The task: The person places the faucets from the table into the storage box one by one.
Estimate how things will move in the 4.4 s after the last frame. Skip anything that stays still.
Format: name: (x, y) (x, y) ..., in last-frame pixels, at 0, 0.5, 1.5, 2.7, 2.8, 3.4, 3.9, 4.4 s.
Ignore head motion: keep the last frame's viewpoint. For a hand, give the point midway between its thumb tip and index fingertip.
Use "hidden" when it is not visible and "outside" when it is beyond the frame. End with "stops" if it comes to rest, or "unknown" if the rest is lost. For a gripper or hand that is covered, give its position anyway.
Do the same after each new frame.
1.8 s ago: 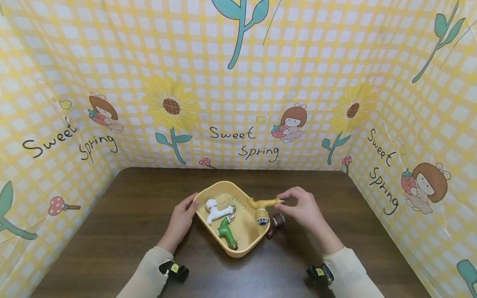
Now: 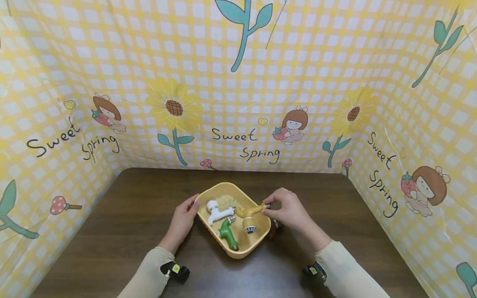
yellow faucet: (249, 215) (247, 217) (244, 223) (241, 229) (241, 229) stops
right hand: (254, 207) (252, 209) (249, 213) (245, 218) (245, 219) (242, 220) stops

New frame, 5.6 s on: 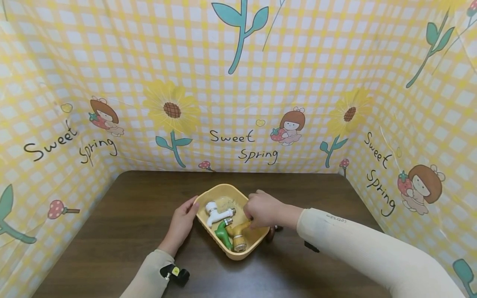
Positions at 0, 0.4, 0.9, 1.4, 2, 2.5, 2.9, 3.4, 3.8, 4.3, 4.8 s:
right hand: (245, 224) (246, 224) (245, 224) (242, 222) (242, 221) (242, 219) (244, 216) (250, 211) (251, 204) (254, 195) (258, 194)

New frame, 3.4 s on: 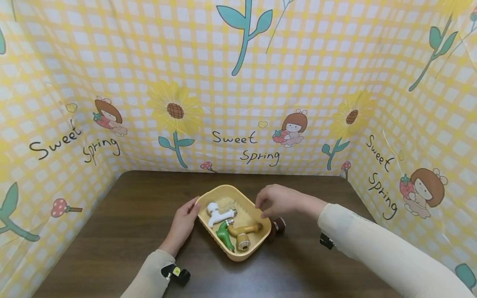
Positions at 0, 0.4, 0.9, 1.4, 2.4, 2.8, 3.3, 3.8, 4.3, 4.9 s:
right hand: (252, 212) (253, 205) (256, 196) (259, 195) (270, 194) (271, 198) (272, 203) (273, 207) (274, 212) (272, 215)

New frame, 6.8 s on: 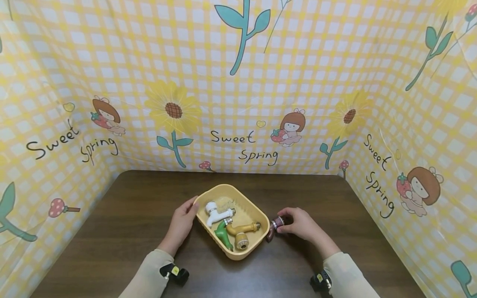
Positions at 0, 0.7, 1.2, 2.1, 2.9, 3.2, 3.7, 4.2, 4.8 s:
brown faucet: (273, 225) (273, 224) (273, 224) (274, 223) (276, 222) (277, 220) (278, 218) (279, 215) (279, 214)
right hand: (268, 221) (266, 221) (266, 221) (268, 219) (271, 216) (273, 214) (275, 212) (276, 210) (276, 207)

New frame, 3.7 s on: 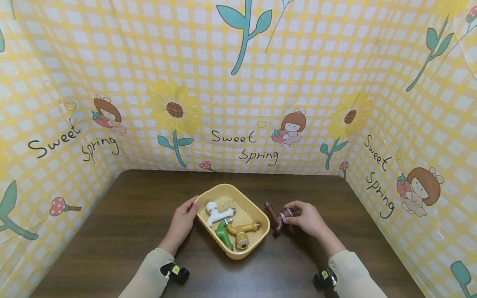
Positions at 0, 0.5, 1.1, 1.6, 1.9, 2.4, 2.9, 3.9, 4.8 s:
brown faucet: (279, 218) (279, 215) (280, 213) (280, 211) (279, 211) (278, 209) (276, 207) (270, 204) (264, 200)
right hand: (275, 212) (276, 210) (277, 207) (277, 206) (276, 205) (275, 204) (273, 202) (268, 198) (261, 195)

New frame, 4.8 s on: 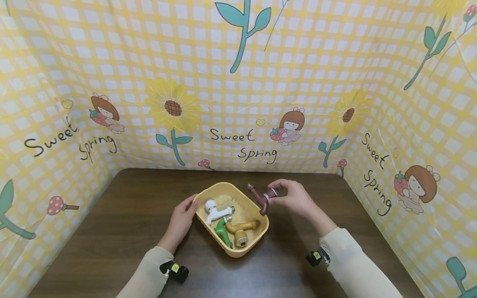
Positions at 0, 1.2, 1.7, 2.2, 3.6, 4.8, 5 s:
brown faucet: (263, 199) (255, 196) (251, 195) (249, 196) (241, 200) (233, 204) (232, 204)
right hand: (260, 193) (253, 191) (249, 190) (246, 191) (238, 194) (230, 197) (230, 197)

